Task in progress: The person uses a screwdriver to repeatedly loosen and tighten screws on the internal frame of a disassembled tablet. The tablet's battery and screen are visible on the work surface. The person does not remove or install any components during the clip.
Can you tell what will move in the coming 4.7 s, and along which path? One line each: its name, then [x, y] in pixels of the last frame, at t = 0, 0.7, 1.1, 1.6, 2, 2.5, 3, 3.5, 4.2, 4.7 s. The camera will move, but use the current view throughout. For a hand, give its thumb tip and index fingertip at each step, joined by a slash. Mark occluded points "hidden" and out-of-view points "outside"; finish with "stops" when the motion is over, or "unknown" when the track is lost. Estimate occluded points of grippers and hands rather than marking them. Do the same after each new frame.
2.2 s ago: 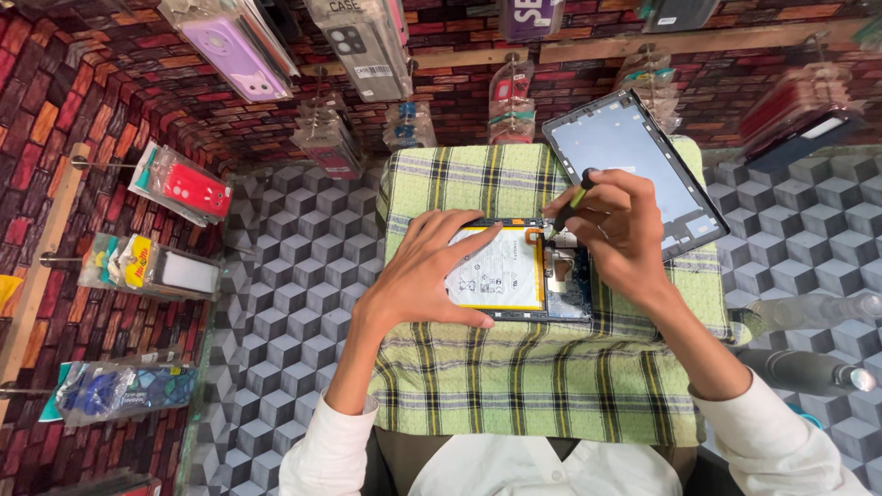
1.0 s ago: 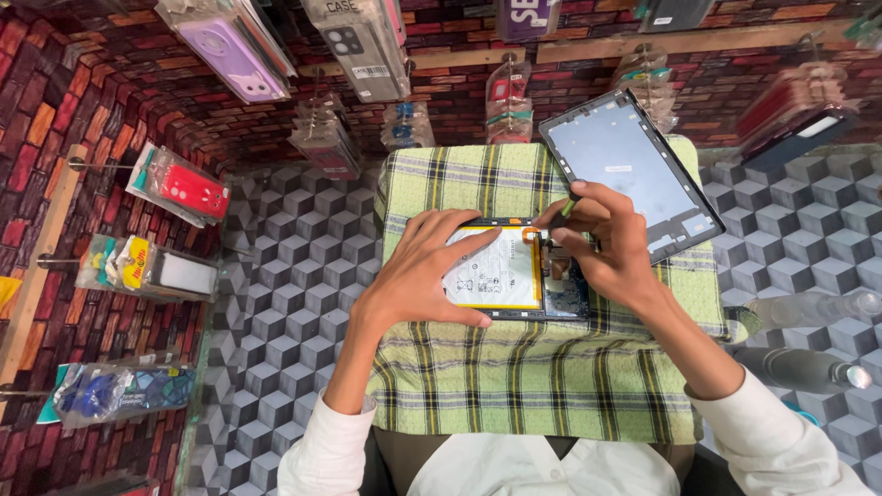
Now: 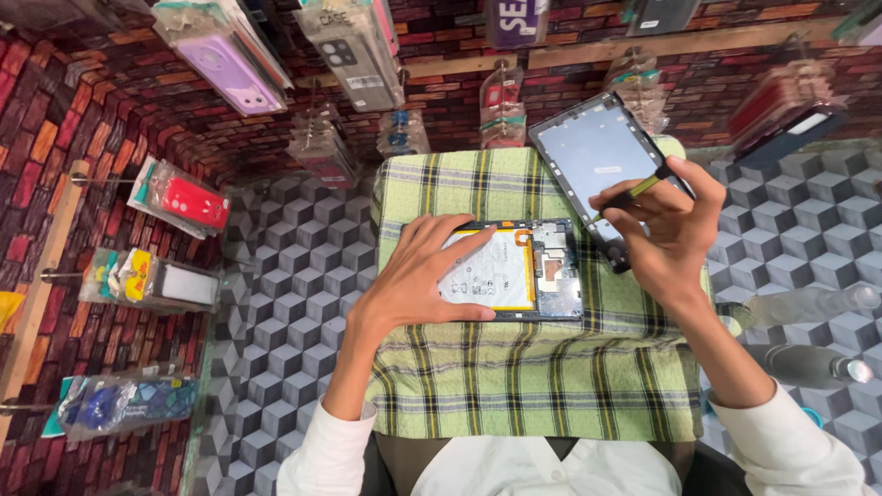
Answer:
green and black precision screwdriver: [630, 194] [696, 196] [702, 196] [712, 193] [699, 197] [632, 215] [630, 215] [631, 212] [640, 209] [631, 215]
left hand: [494, 323]/[495, 229] [618, 252]/[623, 206] [634, 227]/[631, 218] [627, 229]/[627, 218] [563, 255]/[577, 203] [492, 333]/[494, 221] stops
right hand: [609, 211]/[666, 162] [669, 202]/[755, 174] [673, 203]/[759, 176] [686, 199]/[778, 177] [666, 207]/[754, 173] [607, 234]/[666, 181] [609, 231]/[664, 183] [611, 226]/[670, 181] [621, 218]/[686, 181] [612, 224]/[670, 181]

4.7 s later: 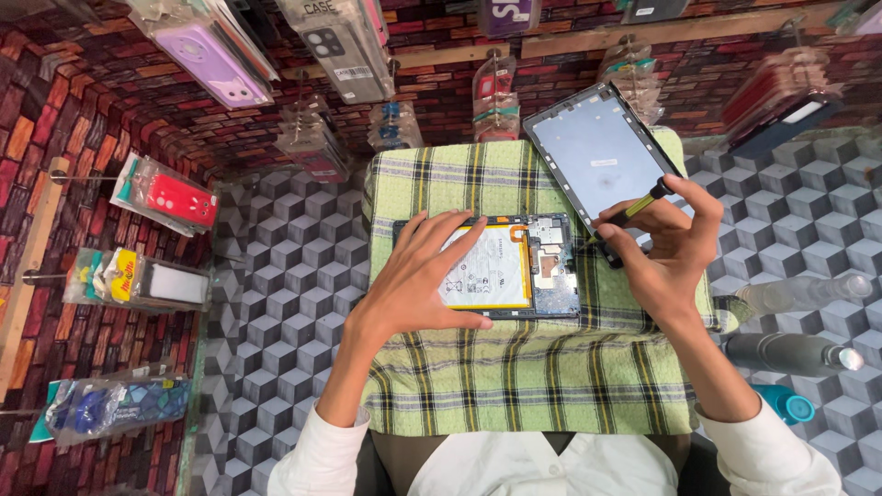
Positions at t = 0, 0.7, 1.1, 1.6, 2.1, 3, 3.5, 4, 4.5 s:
green and black precision screwdriver: [627, 214] [617, 227] [634, 220] [600, 170] [603, 181] [593, 179] [582, 178] [597, 173] [586, 179]
right hand: [607, 223]/[667, 179] [598, 241]/[650, 193] [612, 227]/[675, 184] [579, 188]/[627, 135] [585, 193]/[629, 146] [567, 200]/[612, 142] [575, 195]/[594, 142] [583, 194]/[616, 138] [573, 201]/[600, 150]

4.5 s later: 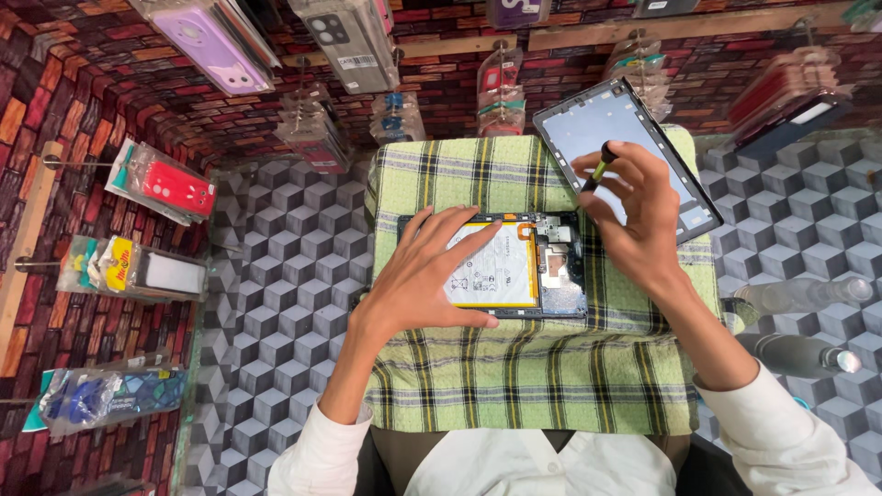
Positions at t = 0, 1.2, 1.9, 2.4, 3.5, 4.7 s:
right hand: [581, 197]/[612, 146] [589, 192]/[622, 142] [596, 196]/[630, 149] [585, 197]/[632, 143] [594, 198]/[624, 147] [581, 200]/[610, 138]

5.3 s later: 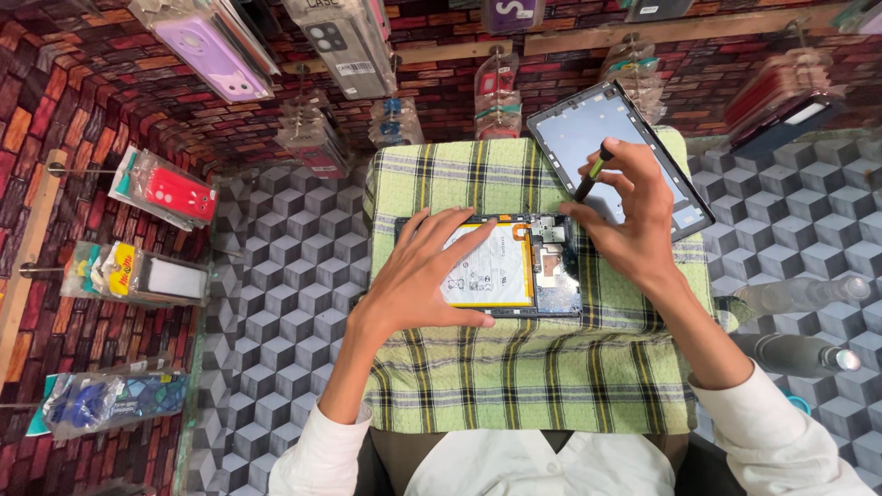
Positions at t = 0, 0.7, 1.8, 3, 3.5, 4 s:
green and black precision screwdriver: [591, 175] [596, 176] [603, 173] [565, 205] [555, 211] [557, 218]
right hand: [570, 204]/[608, 145] [583, 199]/[613, 145] [586, 192]/[623, 137] [572, 212]/[575, 202] [587, 217]/[578, 210] [584, 223]/[573, 204]

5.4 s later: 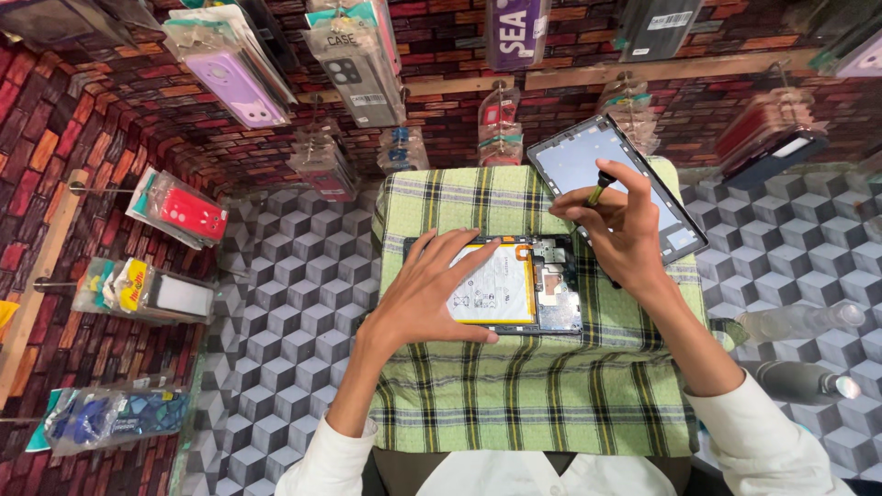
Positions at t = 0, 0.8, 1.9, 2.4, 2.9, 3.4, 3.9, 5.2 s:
green and black precision screwdriver: [593, 198] [616, 190] [688, 203] [701, 204] [658, 197] [601, 185] [570, 191] [577, 206]
left hand: [493, 347]/[495, 241] [492, 346]/[495, 242] [625, 233]/[623, 222] [616, 224]/[611, 218] [509, 317]/[488, 233] [503, 344]/[482, 231] stops
right hand: [576, 205]/[599, 164] [596, 194]/[634, 158] [681, 193]/[740, 173] [702, 190]/[760, 174] [641, 199]/[684, 171] [584, 190]/[615, 153] [556, 204]/[586, 161] [561, 215]/[594, 176]

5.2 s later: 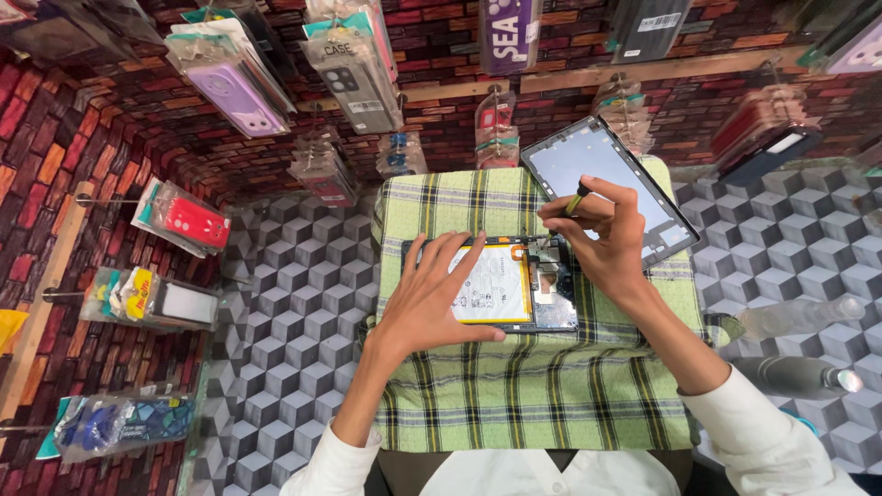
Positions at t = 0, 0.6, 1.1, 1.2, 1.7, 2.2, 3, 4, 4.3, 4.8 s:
green and black precision screwdriver: [569, 209] [552, 217] [553, 213] [552, 217] [554, 210] [554, 210] [554, 211] [561, 208] [559, 208] [554, 212]
right hand: [554, 218]/[585, 180] [550, 236]/[558, 192] [548, 237]/[558, 188] [538, 243]/[557, 190] [545, 228]/[558, 181] [548, 232]/[560, 187] [540, 242]/[567, 192] [552, 229]/[571, 180] [551, 231]/[569, 179] [542, 243]/[567, 191]

